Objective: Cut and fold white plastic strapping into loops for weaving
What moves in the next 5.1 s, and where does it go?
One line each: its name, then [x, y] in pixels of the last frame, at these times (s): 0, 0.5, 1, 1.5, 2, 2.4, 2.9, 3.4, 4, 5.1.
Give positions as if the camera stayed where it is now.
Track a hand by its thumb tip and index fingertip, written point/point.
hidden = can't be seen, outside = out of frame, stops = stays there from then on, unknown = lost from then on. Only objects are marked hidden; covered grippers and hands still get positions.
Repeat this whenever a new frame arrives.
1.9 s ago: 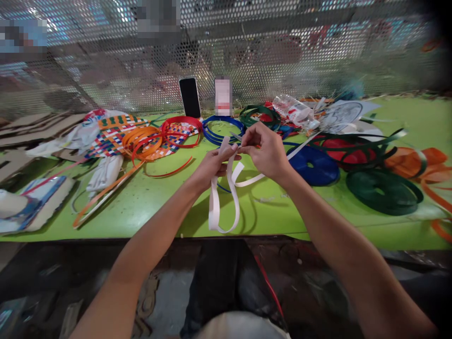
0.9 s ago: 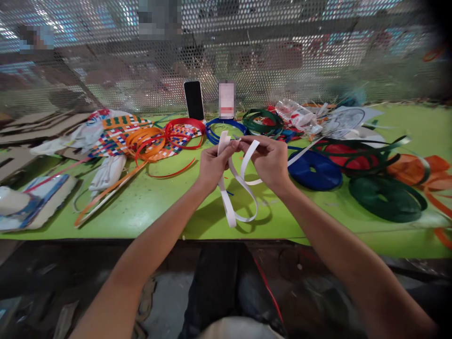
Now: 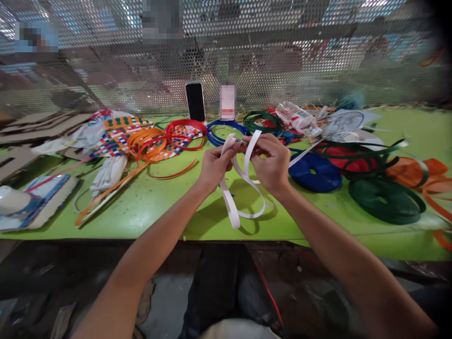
folded white plastic strap: [227, 193] [227, 191] [228, 190] [225, 187] [227, 187] [229, 187] [232, 189] [233, 189] stops
left hand: [243, 144]/[240, 154] [242, 143]/[240, 155] [244, 144]/[241, 157] [242, 146]/[238, 162] [242, 145]/[238, 162] [243, 147]/[238, 163] [247, 146]/[241, 159] [234, 144]/[232, 150] [241, 146]/[236, 151] [239, 145]/[243, 146]
right hand: [243, 146]/[240, 139] [241, 148]/[238, 142] [240, 147]/[245, 148] [242, 146]/[242, 140] [244, 145]/[243, 141] [246, 144]/[245, 145] [250, 141]/[250, 143] [247, 146]/[248, 146] [243, 146]/[242, 148] [244, 143]/[243, 140]

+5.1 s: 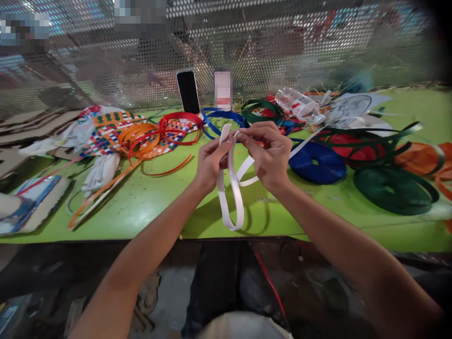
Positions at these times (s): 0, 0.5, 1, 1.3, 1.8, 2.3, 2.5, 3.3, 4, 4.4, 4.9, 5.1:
right hand: [239, 134]/[237, 131] [239, 133]/[239, 132] [240, 131]/[240, 132] [242, 132]/[239, 133] [235, 133]/[241, 136] stops

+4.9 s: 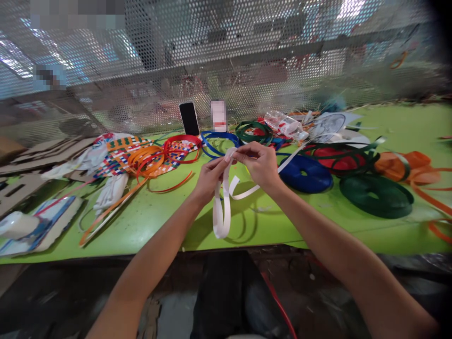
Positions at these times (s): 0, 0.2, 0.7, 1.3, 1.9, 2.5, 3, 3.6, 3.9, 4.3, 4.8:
left hand: [232, 157]/[235, 163] [230, 156]/[235, 161] [213, 146]/[217, 151] [232, 157]/[234, 169] [234, 158]/[239, 156] [235, 156]/[240, 170] [230, 155]/[238, 167] [231, 158]/[239, 172] [237, 161]/[240, 171] [238, 161]/[238, 174] [231, 161]/[233, 152]

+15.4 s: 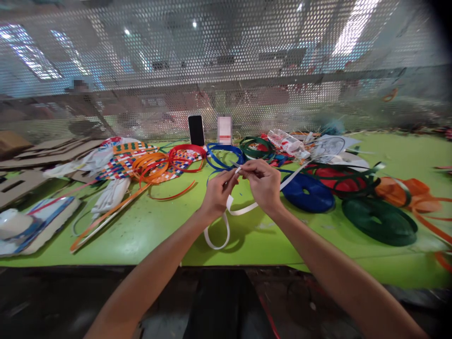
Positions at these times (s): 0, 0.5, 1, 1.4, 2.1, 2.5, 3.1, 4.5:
folded white plastic strap: [225, 217] [225, 216] [225, 216] [224, 214] [217, 214] [208, 215] [232, 176] [233, 165]
left hand: [239, 176]/[243, 171] [238, 176]/[243, 172] [238, 177]/[243, 174] [235, 172]/[239, 172] [238, 177]/[241, 179] [239, 183]/[237, 189] [223, 185]/[226, 187] [209, 174]/[200, 177]
right hand: [240, 169]/[240, 170] [238, 168]/[238, 169] [239, 170]/[239, 173] [238, 168]/[238, 166] [237, 173]/[236, 174] [243, 178]/[242, 186] [246, 173]/[242, 177] [263, 162]/[259, 165]

